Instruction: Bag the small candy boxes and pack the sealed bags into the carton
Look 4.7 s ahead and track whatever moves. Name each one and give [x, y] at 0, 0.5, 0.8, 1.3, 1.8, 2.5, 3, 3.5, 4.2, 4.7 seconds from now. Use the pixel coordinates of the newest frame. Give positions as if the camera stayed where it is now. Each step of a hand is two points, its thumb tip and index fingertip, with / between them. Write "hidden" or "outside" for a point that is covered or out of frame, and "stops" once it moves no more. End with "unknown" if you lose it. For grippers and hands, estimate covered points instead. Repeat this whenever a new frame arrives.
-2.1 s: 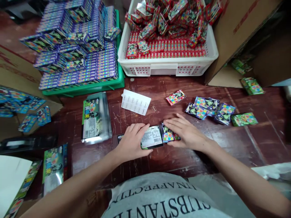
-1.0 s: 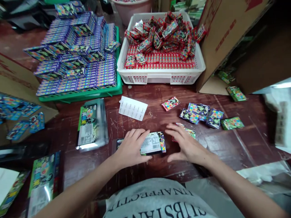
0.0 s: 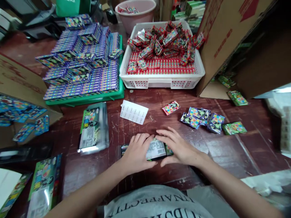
green printed plastic bag: [146, 150] [145, 149] [144, 148] [142, 145] [149, 154] [153, 162] [155, 163] [149, 156] stops
green candy box: [168, 148] [169, 146] [165, 145] [160, 140] hidden hidden hidden hidden hidden hidden
left hand: [155, 162]/[154, 138] [151, 161]/[153, 137] [149, 161]/[151, 136] [147, 156]/[144, 132] [137, 143]/[131, 128] [137, 140]/[140, 134] [143, 137]/[144, 138] [134, 126]/[136, 118] [123, 107]/[125, 108] [125, 108]/[125, 112]
right hand: [165, 166]/[158, 136] [176, 157]/[168, 138] [173, 155]/[163, 136] [166, 151]/[158, 128] [150, 136]/[145, 130] [154, 141]/[149, 134] [153, 137]/[153, 140] [140, 121]/[142, 108] [141, 106]/[143, 108] [145, 104]/[146, 105]

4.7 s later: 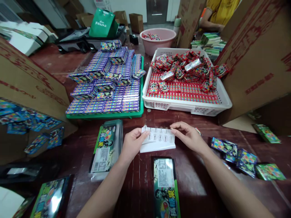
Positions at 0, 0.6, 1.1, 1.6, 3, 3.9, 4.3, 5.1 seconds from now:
green printed plastic bag: [165, 188] [165, 188] [167, 195] [169, 197] [166, 209] outside outside outside
left hand: [149, 133]/[147, 136] [148, 134]/[143, 128] [163, 166]/[167, 167] [170, 175]/[169, 171] [154, 179]/[153, 178] [157, 195]/[157, 187] [160, 189]/[160, 186] outside/[31, 216]
right hand: [172, 131]/[171, 131] [178, 134]/[177, 118] [172, 168]/[168, 144] [173, 172]/[173, 150] [177, 183]/[189, 155] [178, 190]/[185, 152] [173, 195]/[172, 195] [78, 197]/[84, 173]

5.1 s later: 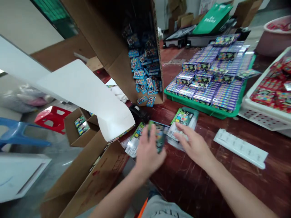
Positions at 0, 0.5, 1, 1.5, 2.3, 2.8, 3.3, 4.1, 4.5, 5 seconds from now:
green printed plastic bag: [157, 136] [148, 129] stops
green printed plastic bag: [181, 124] [188, 155] [223, 181] [226, 176] [224, 177] [220, 167] stops
red candy box: outside outside outside outside outside [266, 195] hidden hidden outside outside
blue candy box: hidden hidden hidden hidden hidden hidden hidden [153, 96] [221, 140] outside
left hand: [162, 148]/[153, 127] [196, 141]/[196, 139] [246, 186]/[259, 176] [257, 188]/[249, 181] [228, 183]/[255, 176] [182, 79]/[183, 77] [146, 91]/[148, 84] [157, 93]/[158, 91] [231, 135]/[226, 125] outside
right hand: [176, 135]/[176, 126] [207, 194]/[202, 179] [265, 180]/[267, 172] outside/[290, 183] outside [275, 186]/[275, 173] [180, 80]/[187, 59] [180, 79]/[181, 72] outside outside

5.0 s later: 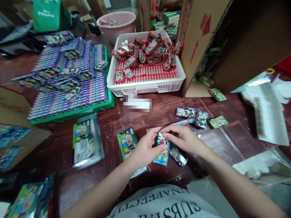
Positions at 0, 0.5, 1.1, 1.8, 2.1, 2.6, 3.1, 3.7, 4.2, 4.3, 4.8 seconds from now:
red candy box: [150, 131] [150, 131] [150, 131] [150, 131] [150, 131] [150, 131] [150, 131] [150, 131] [150, 131] [150, 131] [149, 140]
blue candy box: [161, 150] [160, 155] [159, 153] [152, 147] [151, 153] [153, 147] [153, 147] [125, 138] [133, 150] [132, 146] [135, 149]
purple candy box: [178, 157] [178, 157] [178, 157] [162, 150] [140, 153] [136, 151] [138, 151] [141, 150] stops
purple candy box: hidden hidden hidden hidden hidden [190, 140] [180, 139] [161, 149] [163, 146] [168, 144] [178, 127]
left hand: [169, 146]/[165, 129] [165, 150]/[160, 135] [163, 166]/[162, 144] [152, 165]/[143, 133] [140, 174]/[131, 138] [139, 158]/[139, 145] [153, 159]/[146, 139] [127, 148]/[129, 128] [133, 156]/[136, 138] [133, 155]/[136, 137] [143, 160]/[141, 135]
right hand: [166, 135]/[161, 134] [162, 143]/[159, 144] [167, 128]/[161, 109] [164, 159]/[161, 139] [146, 166]/[142, 138] [174, 128]/[175, 124] [177, 138]/[181, 134] [168, 161]/[160, 158] [160, 156]/[157, 139] [163, 154]/[161, 137] [154, 137]/[145, 134]

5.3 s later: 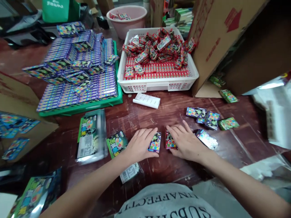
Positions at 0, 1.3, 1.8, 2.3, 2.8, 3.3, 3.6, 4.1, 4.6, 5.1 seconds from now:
green printed plastic bag: [122, 156] [122, 156] [119, 166] [124, 170] [128, 167] [135, 164] [136, 162] [138, 159] [141, 160] [144, 159]
red candy box: [170, 140] [165, 146] [163, 150] [162, 155] [160, 159] [167, 154] [168, 148] [173, 148] [166, 146] [164, 155]
blue candy box: hidden [146, 152] [144, 149] [154, 144] [151, 158] hidden hidden hidden hidden hidden
purple candy box: [155, 142] [154, 148] hidden hidden hidden [159, 156] [159, 148] [157, 152] hidden hidden
green candy box: [228, 124] [178, 149] [174, 155] stops
left hand: [159, 157]/[159, 129] [151, 160]/[157, 137] [121, 175]/[136, 178] [135, 174]/[134, 149] [139, 175]/[139, 149] [146, 175]/[147, 147] [145, 171]/[145, 145] [148, 169]/[149, 144] [149, 168]/[149, 143] [152, 170]/[154, 143]
right hand: [170, 148]/[163, 128] [180, 146]/[181, 131] [145, 167]/[140, 142] [152, 155]/[151, 139] [156, 173]/[147, 146] [164, 163]/[153, 146] [164, 157]/[159, 140] [178, 160]/[167, 140] [167, 156]/[166, 140] [167, 171]/[160, 146]

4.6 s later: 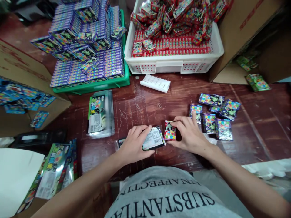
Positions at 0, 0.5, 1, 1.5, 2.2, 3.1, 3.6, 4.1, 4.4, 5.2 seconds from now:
green printed plastic bag: [143, 140] [147, 140] [147, 137] [154, 137] [152, 142] [146, 146] [149, 148] [150, 146] [149, 145] [150, 137]
white sticker sheet: [156, 84] [156, 84] [156, 84] [156, 84] [156, 84] [156, 84] [156, 84] [156, 84] [156, 84] [151, 100]
red candy box: [170, 131] [167, 139] hidden hidden hidden hidden hidden hidden hidden hidden
green candy box: [180, 137] [180, 137] [198, 130] [180, 99] [138, 108] hidden hidden hidden hidden hidden
left hand: [151, 149]/[153, 126] [154, 151]/[158, 127] [152, 147]/[156, 126] [163, 141]/[153, 114] [149, 120]/[149, 122] [137, 129]/[138, 125] [140, 125]/[143, 124] [144, 125]/[146, 126] [145, 124]/[147, 125] [147, 120]/[148, 122]
right hand: [170, 140]/[171, 125] [169, 154]/[164, 130] [200, 141]/[187, 125] [179, 117]/[174, 101] [164, 117]/[148, 105] [152, 128]/[157, 122] [157, 127]/[157, 124] [155, 124]/[156, 125] [156, 123]/[156, 126] [152, 95]/[152, 93]

